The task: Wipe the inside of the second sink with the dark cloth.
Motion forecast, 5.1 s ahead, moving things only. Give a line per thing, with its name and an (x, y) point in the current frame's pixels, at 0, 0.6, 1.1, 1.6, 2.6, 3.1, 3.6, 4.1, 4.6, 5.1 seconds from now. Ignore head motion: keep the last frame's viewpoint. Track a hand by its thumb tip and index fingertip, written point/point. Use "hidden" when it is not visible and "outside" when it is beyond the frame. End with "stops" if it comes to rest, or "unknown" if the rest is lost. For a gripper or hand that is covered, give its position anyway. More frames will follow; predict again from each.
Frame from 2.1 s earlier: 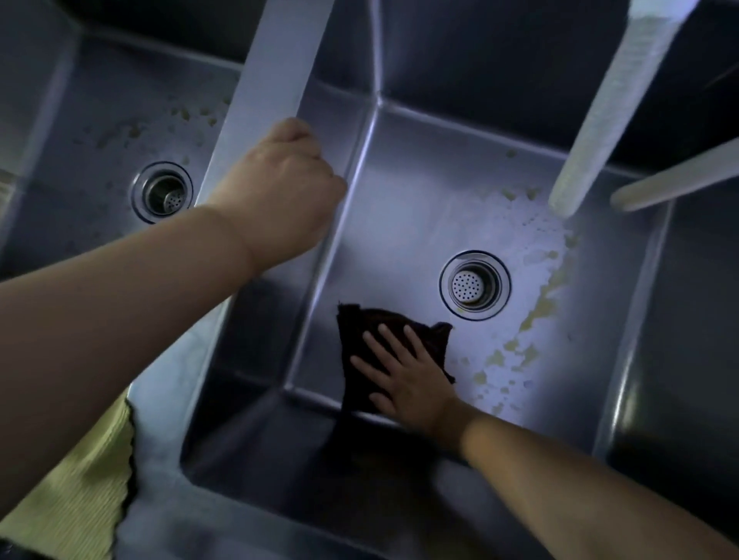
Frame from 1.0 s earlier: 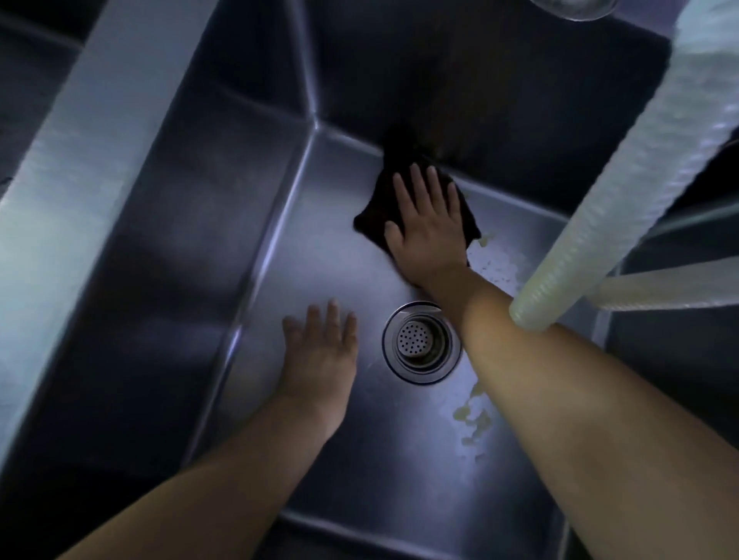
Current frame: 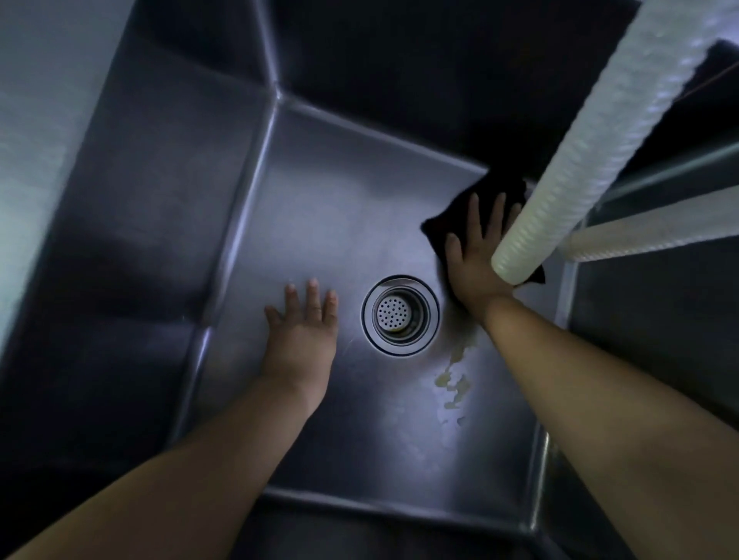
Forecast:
dark brown cloth: (483, 231) (474, 278) (396, 400) (456, 388) (500, 383) (499, 410) (499, 437) (529, 281) (479, 363) (270, 480)
left hand: (317, 355)/(327, 286) (320, 375)/(329, 288) (316, 359)/(331, 289) (322, 380)/(332, 290) (324, 381)/(333, 291) (329, 382)/(335, 292) (330, 384)/(336, 292) (329, 381)/(337, 289) (326, 363)/(327, 296) (255, 392)/(241, 339)
right hand: (452, 235)/(476, 201) (441, 301)/(445, 256) (361, 444)/(360, 386) (435, 424)/(423, 369) (463, 379)/(502, 357) unknown

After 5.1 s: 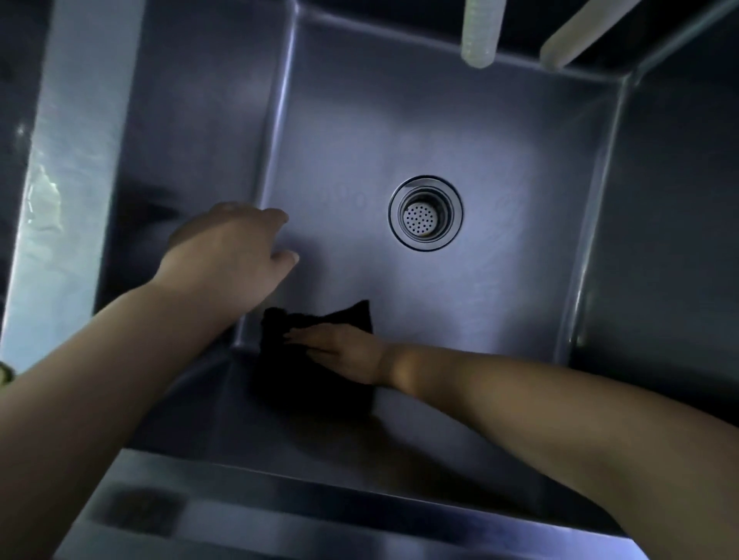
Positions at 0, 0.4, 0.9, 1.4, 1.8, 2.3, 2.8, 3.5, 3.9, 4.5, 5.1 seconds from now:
dark brown cloth: (316, 344) (411, 382) (430, 397) (426, 384) (446, 209) (451, 219) (457, 212) (464, 213) (467, 227) (485, 129) (384, 293)
left hand: (293, 246)/(280, 213) (323, 254)/(314, 229) (299, 249)/(293, 231) (316, 249)/(307, 242) (373, 253)/(395, 207) (370, 248)/(402, 202) (375, 251)/(405, 205) (374, 258)/(405, 202) (370, 259)/(406, 205) (380, 260)/(370, 167) (308, 226)/(300, 173)
right hand: (312, 354)/(295, 340) (417, 400)/(397, 372) (423, 412)/(413, 412) (436, 388)/(413, 387) (428, 227)/(430, 201) (407, 226)/(405, 223) (403, 237)/(411, 214) (400, 229)/(405, 219) (424, 253)/(429, 223) (443, 132)/(448, 97) (375, 335)/(348, 311)

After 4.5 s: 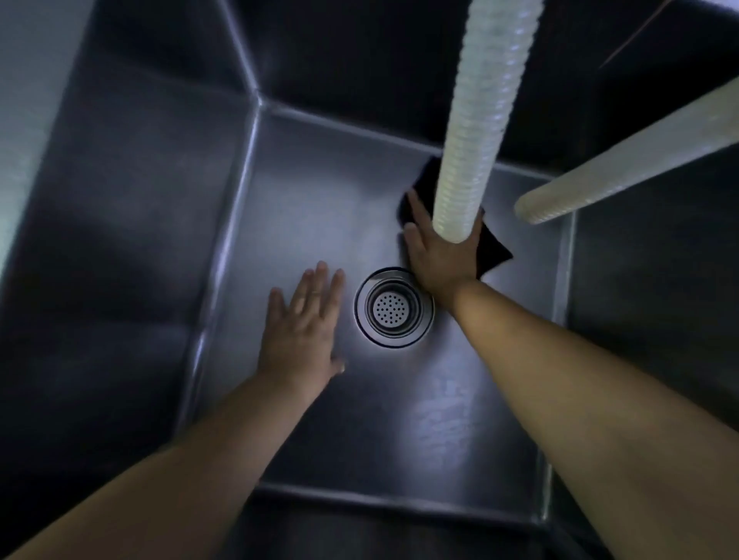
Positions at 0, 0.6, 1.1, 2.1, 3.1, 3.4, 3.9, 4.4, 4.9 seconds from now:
dark brown cloth: (453, 225) (350, 398) (299, 316) (269, 296) (368, 215) (461, 254) (391, 396) (467, 391) (428, 211)
left hand: (346, 361)/(334, 267) (264, 327)/(256, 270) (229, 343)/(219, 297) (155, 349)/(167, 307) (288, 360)/(311, 321) (306, 364)/(336, 322) (305, 367)/(338, 326) (310, 427)/(334, 328) (307, 391)/(335, 323)
right hand: (411, 226)/(415, 192) (340, 452)/(309, 423) (284, 356)/(256, 327) (241, 340)/(210, 301) (346, 244)/(334, 206) (436, 278)/(427, 242) (367, 442)/(346, 400) (454, 426)/(431, 392) (397, 234)/(394, 200)

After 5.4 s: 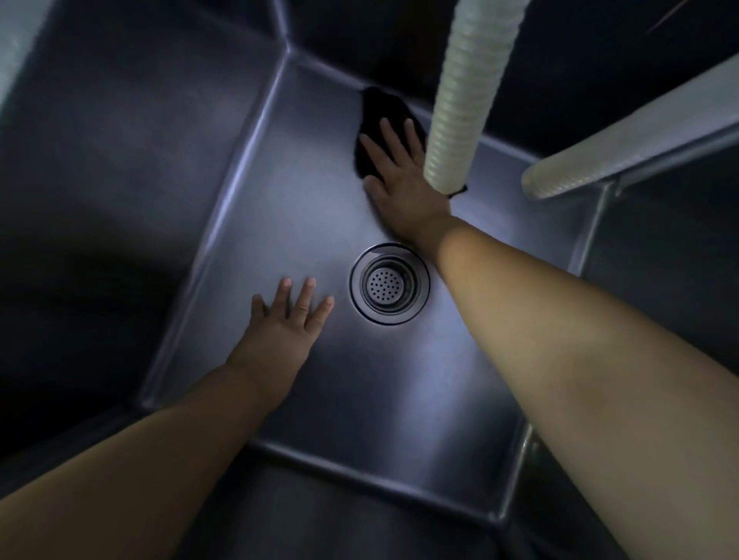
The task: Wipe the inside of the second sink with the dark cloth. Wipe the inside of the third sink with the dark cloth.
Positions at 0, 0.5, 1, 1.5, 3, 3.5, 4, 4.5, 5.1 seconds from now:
dark brown cloth: (400, 145) (531, 263) (523, 266) (533, 311) (239, 332) (382, 427) hidden hidden hidden
left hand: (284, 368)/(325, 289) (284, 384)/(327, 291) (289, 382)/(329, 292) (288, 382)/(329, 294) outside outside unknown
right hand: (369, 178)/(368, 136) (493, 276)/(505, 239) (484, 275)/(494, 240) (491, 325)/(514, 288) (218, 367)/(174, 330) (382, 451)/(340, 420) unknown

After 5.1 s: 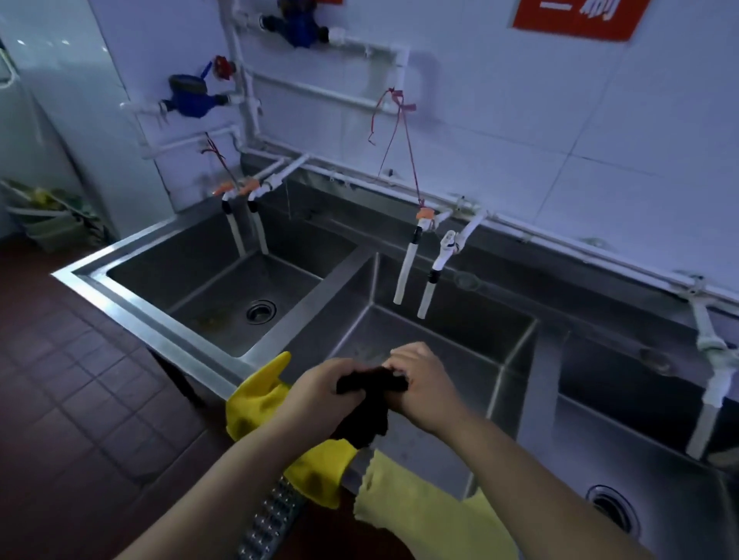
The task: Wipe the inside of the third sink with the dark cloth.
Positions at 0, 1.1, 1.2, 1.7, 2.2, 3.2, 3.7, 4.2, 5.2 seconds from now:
dark brown cloth: (366, 401) (350, 406) (345, 405) (343, 418) (329, 394) (370, 350) (348, 404) (410, 355) (381, 328)
left hand: (359, 393)/(379, 381) (332, 378)/(335, 378) (332, 364)/(338, 364) (339, 309)/(342, 313) (335, 308)/(336, 314) (334, 309)/(334, 313) (336, 322)/(334, 326) (346, 383)/(357, 365) (350, 405)/(359, 367)
right hand: (376, 389)/(377, 381) (370, 404)/(373, 397) (373, 402)/(381, 392) (345, 437)/(335, 424) (313, 401)/(317, 391) (354, 354)/(361, 338) (336, 419)/(331, 398) (396, 356)/(405, 342) (368, 333)/(372, 317)

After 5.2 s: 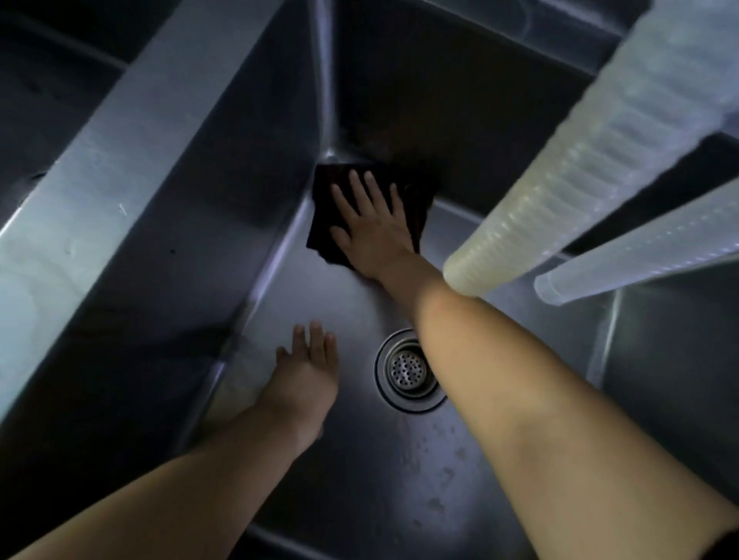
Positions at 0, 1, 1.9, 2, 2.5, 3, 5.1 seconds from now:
dark brown cloth: (365, 216) (523, 376) (422, 295) (417, 299) (486, 431) (317, 416) (522, 478)
left hand: (316, 417)/(326, 327) (318, 426)/(327, 332) (317, 429)/(330, 331) (317, 429)/(330, 331) (310, 427)/(327, 333) (272, 332)/(270, 328) (368, 440)/(378, 336)
right hand: (337, 233)/(342, 189) (489, 384)/(509, 346) (384, 304)/(396, 262) (383, 312)/(386, 270) (445, 445)/(468, 399) (277, 450)/(272, 395) (489, 418)/(538, 457)

